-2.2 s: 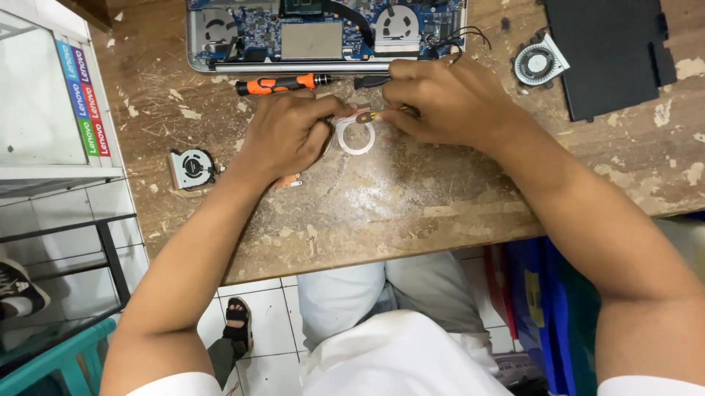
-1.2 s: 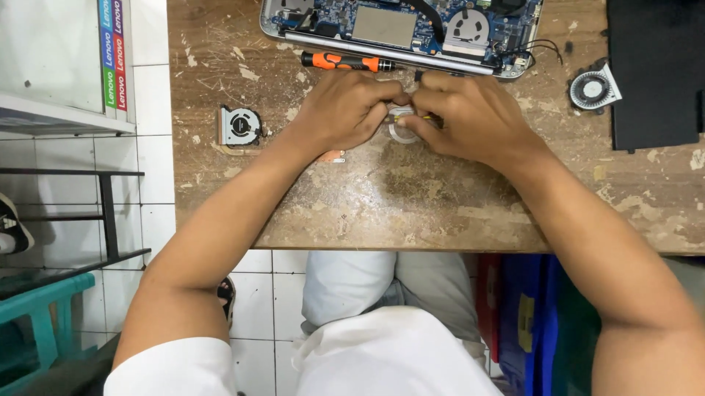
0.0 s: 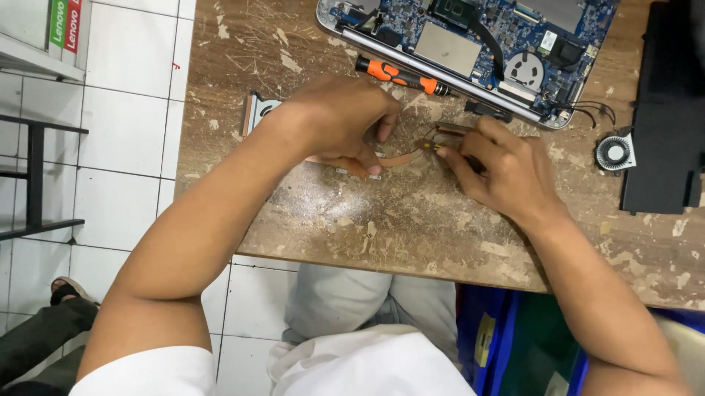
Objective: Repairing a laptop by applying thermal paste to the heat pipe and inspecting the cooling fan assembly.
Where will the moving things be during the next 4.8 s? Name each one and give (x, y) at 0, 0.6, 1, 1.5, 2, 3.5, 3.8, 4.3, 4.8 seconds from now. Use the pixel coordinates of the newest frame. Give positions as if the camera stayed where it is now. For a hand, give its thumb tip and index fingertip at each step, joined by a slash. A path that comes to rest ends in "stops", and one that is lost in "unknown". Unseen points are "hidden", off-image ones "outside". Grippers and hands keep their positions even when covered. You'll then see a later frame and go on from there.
small yellow-and-black applicator tool: (452, 154) (441, 158) (475, 135) (519, 128) (498, 141) (429, 144) (420, 142) (414, 147) (410, 149)
left hand: (368, 176)/(372, 142) (370, 172)/(370, 142) (372, 176)/(371, 146) (364, 189)/(370, 156) (400, 182)/(408, 150) (369, 149)/(372, 144) (355, 165)/(365, 146) (361, 171)/(360, 142) (359, 169)/(367, 147)
right hand: (444, 148)/(463, 160) (432, 153)/(448, 160) (469, 137)/(487, 144) (508, 121)/(526, 140) (492, 139)/(508, 145) (433, 155)/(437, 149) (428, 149)/(434, 148) (424, 148)/(432, 148) (420, 151)/(429, 149)

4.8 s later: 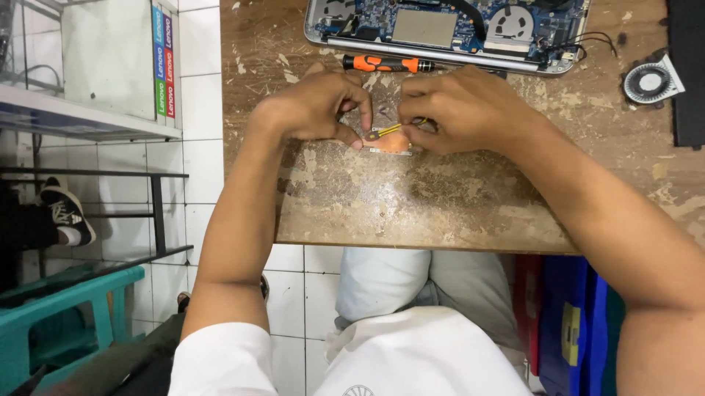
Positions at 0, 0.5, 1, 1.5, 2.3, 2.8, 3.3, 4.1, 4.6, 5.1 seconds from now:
small yellow-and-black applicator tool: (401, 126) (401, 126) (403, 127) (403, 131) (412, 137) (438, 133) (435, 136) (445, 125) (443, 123) (444, 116)
left hand: (360, 154)/(364, 133) (361, 155)/(365, 128) (363, 155)/(362, 125) (364, 154)/(362, 126) (367, 153)/(376, 125) (382, 147)/(381, 124) (384, 148)/(384, 128) (386, 148)/(379, 133) (387, 146)/(379, 133) (384, 140)/(379, 132)
right hand: (411, 126)/(420, 123) (411, 125)/(422, 122) (408, 128)/(423, 126) (409, 126)/(418, 132) (417, 132)/(422, 136) (438, 134)/(459, 127) (431, 136)/(447, 131) (446, 125)/(462, 124) (442, 124)/(458, 122) (446, 113)/(463, 111)

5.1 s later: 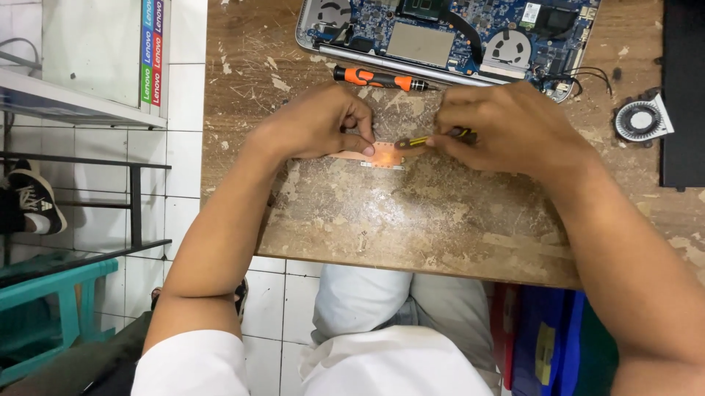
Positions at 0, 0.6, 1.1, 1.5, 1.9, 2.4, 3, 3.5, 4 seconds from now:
small yellow-and-black applicator tool: (433, 139) (424, 138) (426, 142) (389, 138) (388, 137) (410, 140) (375, 139) (318, 130) (293, 127)
left hand: (370, 158)/(366, 149) (371, 176)/(373, 139) (372, 177)/(374, 140) (370, 176)/(374, 127) (368, 177)/(374, 137) (334, 140)/(339, 118) (301, 125)/(285, 97) stops
right hand: (435, 136)/(452, 135) (425, 140)/(442, 132) (431, 142)/(448, 143) (395, 135)/(414, 135) (391, 138)/(407, 132) (408, 143)/(425, 140) (374, 139)/(390, 142) (315, 132)/(336, 132) (292, 134)/(313, 127)

